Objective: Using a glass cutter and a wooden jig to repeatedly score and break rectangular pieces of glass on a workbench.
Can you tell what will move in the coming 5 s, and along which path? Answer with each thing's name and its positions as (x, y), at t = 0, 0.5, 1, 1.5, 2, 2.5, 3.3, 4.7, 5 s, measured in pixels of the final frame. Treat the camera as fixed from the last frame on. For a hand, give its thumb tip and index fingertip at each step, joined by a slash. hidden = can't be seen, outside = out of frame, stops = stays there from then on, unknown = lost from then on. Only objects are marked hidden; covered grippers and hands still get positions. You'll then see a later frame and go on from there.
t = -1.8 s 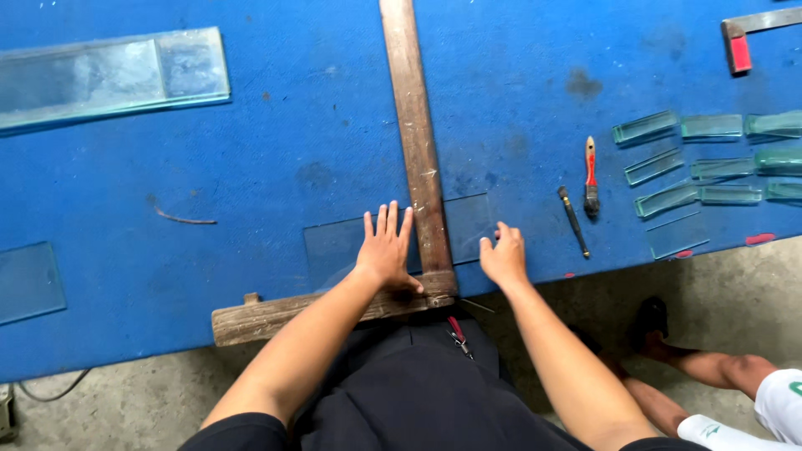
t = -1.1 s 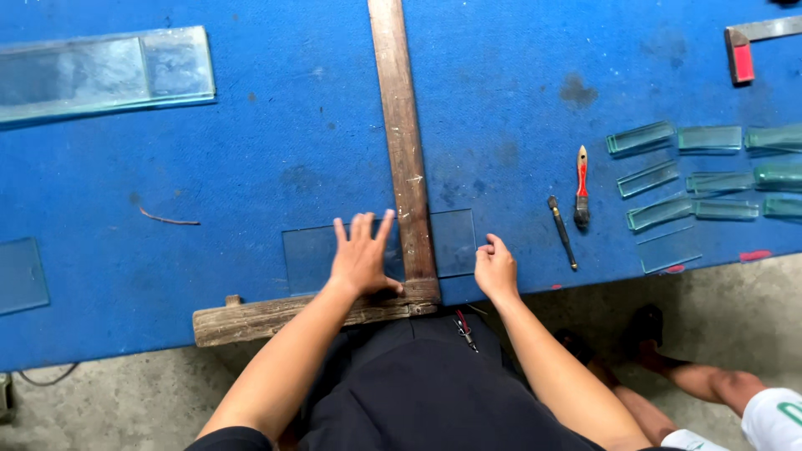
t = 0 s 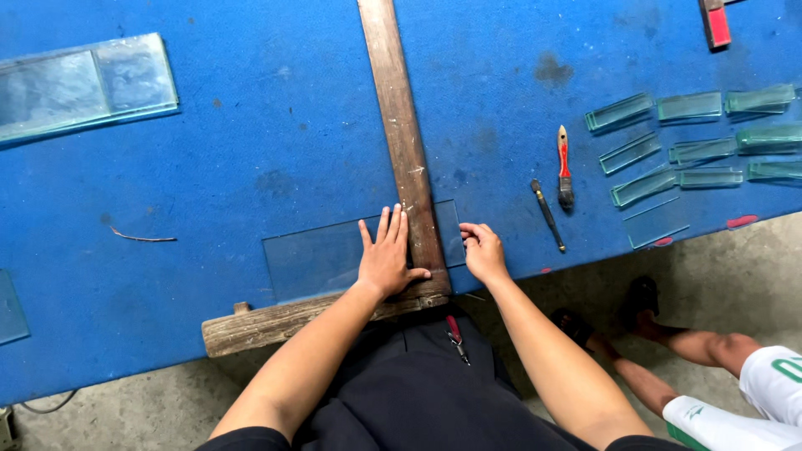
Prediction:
red-handled paintbrush: (564, 168) (564, 168) (559, 157) (465, 208) (462, 191) (533, 135) stops
pen-style glass cutter: (548, 215) (548, 215) (548, 215) (548, 215) (548, 215) (548, 215) (453, 228) (454, 220) (453, 243)
left hand: (432, 277)/(404, 215) (379, 285)/(358, 214) (435, 264)/(411, 209) (432, 263)/(412, 209) (432, 263)/(412, 209) (435, 260)/(415, 206) (430, 263)/(419, 205) (432, 263)/(438, 204) (431, 261)/(434, 196)
right hand: (471, 238)/(459, 227) (526, 234)/(524, 226) (548, 173)/(555, 165) (449, 212)/(451, 208) (442, 197)/(442, 191) (545, 182)/(552, 185) (441, 219)/(444, 216) (443, 220)/(444, 220) (445, 243)/(449, 244)

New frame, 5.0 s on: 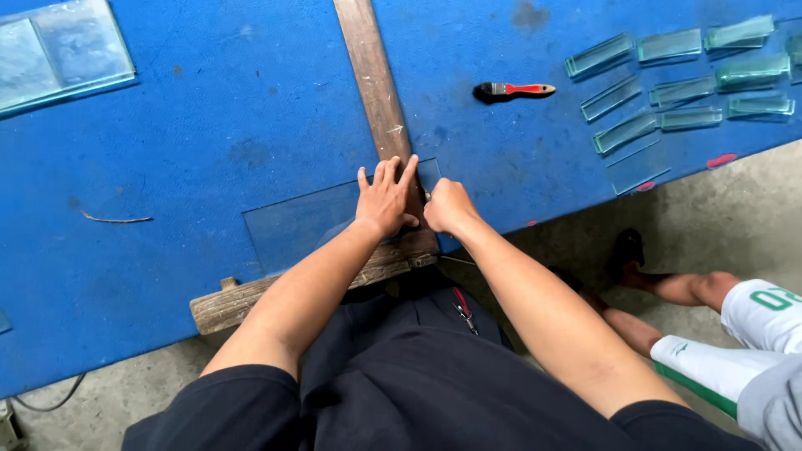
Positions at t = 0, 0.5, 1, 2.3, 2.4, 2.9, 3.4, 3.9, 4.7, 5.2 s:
wooden L-shaped jig: (390, 130) (390, 130) (390, 130) (353, 137) (333, 135) (313, 134) stops
rectangular glass sheet: (347, 217) (347, 217) (347, 217) (347, 217) (347, 217) (351, 212) (345, 194) stops
red-handled paintbrush: (514, 90) (514, 90) (514, 90) (514, 90) (514, 90) (511, 112) (459, 217) (447, 218) stops
pen-style glass cutter: (437, 204) (449, 252) (516, 180) stops
left hand: (417, 225)/(415, 159) (416, 227)/(407, 155) (400, 277)/(403, 224) (346, 289)/(351, 246) (319, 292)/(328, 246) (396, 242)/(406, 171) (394, 207)/(385, 141) (394, 209)/(387, 149) (409, 202)/(384, 145) (407, 202)/(385, 148)
right hand: (430, 205)/(434, 207) (442, 251)/(452, 250) (508, 181)/(525, 163) (516, 146)/(519, 135) (507, 110)/(524, 87) (508, 116)/(512, 110) (447, 218)/(444, 203) (437, 218)/(432, 202) stops

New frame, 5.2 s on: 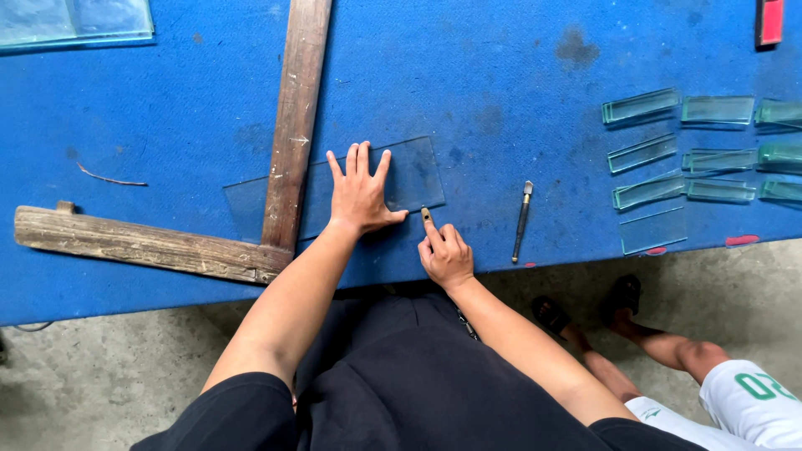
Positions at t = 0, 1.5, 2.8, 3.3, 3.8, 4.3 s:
wooden L-shaped jig: (293, 140) (293, 140) (293, 140) (293, 140) (264, 128) (310, 129)
rectangular glass sheet: (335, 195) (317, 189) (301, 195) (315, 193) (312, 189) (306, 193)
red-handled paintbrush: (437, 244) (428, 244) (428, 244) (428, 244) (536, 187) (544, 189)
small glass strip: hidden (421, 164) (642, 228) (650, 223) stops
left hand: (400, 215)/(387, 153) (404, 221)/(376, 153) (372, 198)/(344, 135) (363, 225)/(347, 143) (286, 213)/(237, 186) (347, 214)/(311, 193)
right hand: (429, 238)/(426, 224) (420, 198)/(414, 119) (609, 242)/(686, 200) (470, 237)/(483, 224) (528, 200)/(544, 190) (405, 150)/(394, 117)

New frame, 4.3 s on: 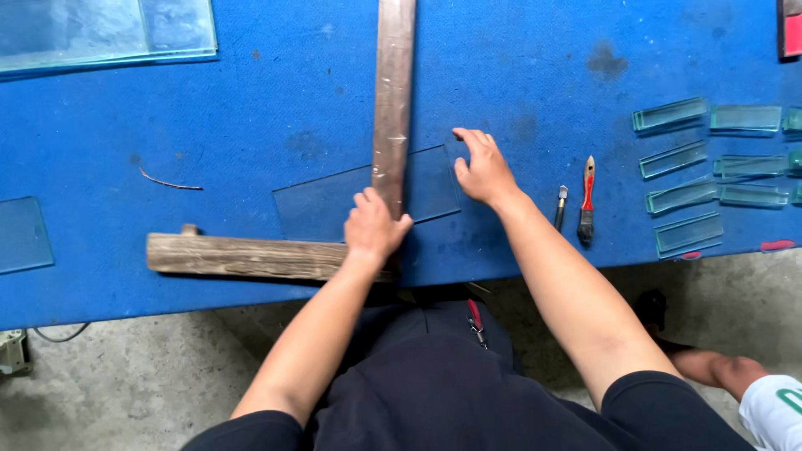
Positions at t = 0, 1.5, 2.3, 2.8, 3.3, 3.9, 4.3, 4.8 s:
wooden L-shaped jig: (391, 139) (420, 145) stops
rectangular glass sheet: (366, 200) (378, 209) (366, 216) stops
left hand: (406, 219)/(374, 199) (318, 190)/(289, 195) (324, 209)/(285, 188) (432, 258)/(398, 199) (422, 264)/(400, 191) (418, 265)/(403, 185) (427, 259)/(406, 185) (422, 245)/(420, 192)
right hand: (461, 161)/(453, 131) (472, 217)/(478, 200) (467, 227)/(465, 209) (467, 230)/(463, 212) (469, 232)/(464, 213) (469, 232)/(464, 213) (566, 219)/(574, 213) (577, 201)/(605, 195)

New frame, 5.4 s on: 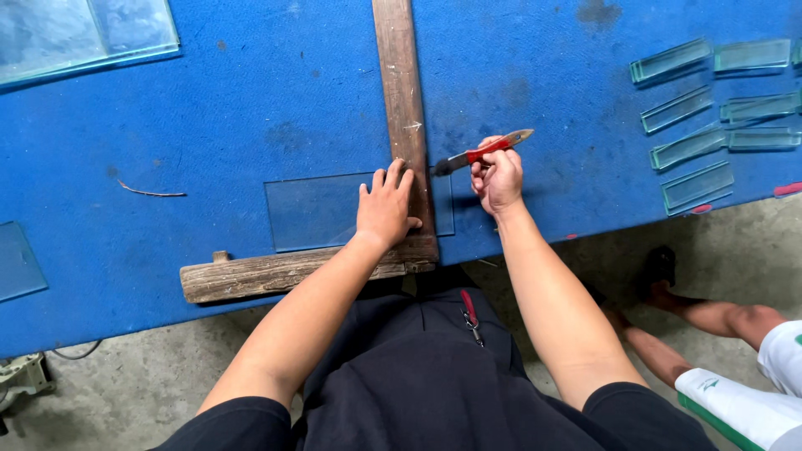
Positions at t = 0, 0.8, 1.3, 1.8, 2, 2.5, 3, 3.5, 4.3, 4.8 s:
wooden L-shaped jig: (406, 125) (406, 125) (406, 125) (406, 125) (406, 125) (406, 125) (406, 125) (406, 125) (292, 145) (299, 165)
red-handled paintbrush: (482, 152) (466, 195) (510, 142) (510, 142) (510, 142) (510, 142) (510, 142) (510, 142) (517, 171) (465, 236)
pen-style glass cutter: (481, 179) (457, 199) (457, 196) (444, 203) (439, 196) (441, 197) (446, 228) (541, 206) (582, 173) (582, 173)
left hand: (418, 228)/(409, 175) (418, 227)/(409, 174) (418, 229)/(409, 173) (420, 228)/(410, 169) (417, 229)/(410, 166) (410, 207)/(411, 167) (417, 231)/(411, 168) (430, 241)/(419, 186) (266, 300)/(273, 241) (388, 259)/(397, 178)
right hand: (485, 152)/(481, 147) (460, 190)/(454, 196) (448, 193)/(464, 186) (438, 203)/(439, 186) (429, 193)/(429, 176) (433, 196)/(432, 185) (440, 226)/(438, 215) (531, 204)/(526, 191) (511, 186)/(506, 181) (459, 242)/(454, 232)

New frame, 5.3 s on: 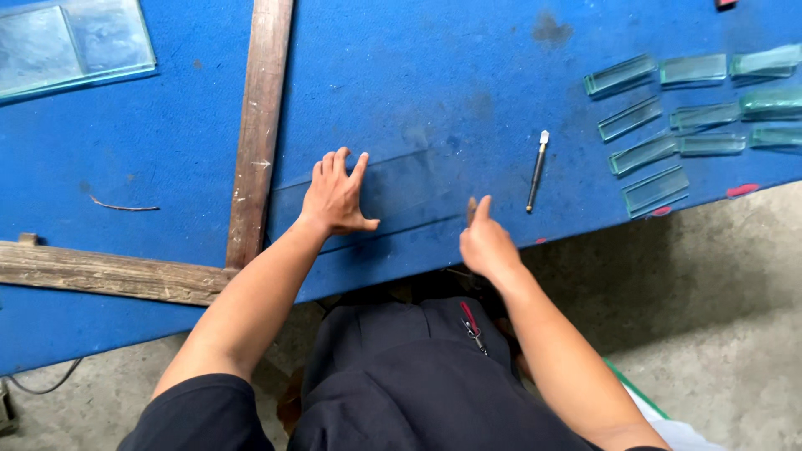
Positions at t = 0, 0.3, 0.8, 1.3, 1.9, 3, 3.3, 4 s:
rectangular glass sheet: (357, 200) (382, 201) (384, 190) (382, 190) (381, 192) (364, 199) (358, 197) (371, 197)
small glass strip: hidden hidden hidden hidden hidden (489, 161) (686, 191) (688, 202)
left hand: (376, 227)/(364, 155) (405, 225)/(404, 154) (407, 224)/(407, 155) (414, 225)/(409, 152) (434, 214)/(399, 155) (395, 238)/(383, 156) (390, 235)/(382, 152) (396, 229)/(395, 151)
right hand: (469, 234)/(488, 200) (459, 226)/(470, 206) (464, 232)/(471, 217) (463, 230)/(475, 213) (479, 121)/(478, 99) (487, 203)/(478, 115) (630, 218)/(730, 153) (459, 249)/(474, 228)

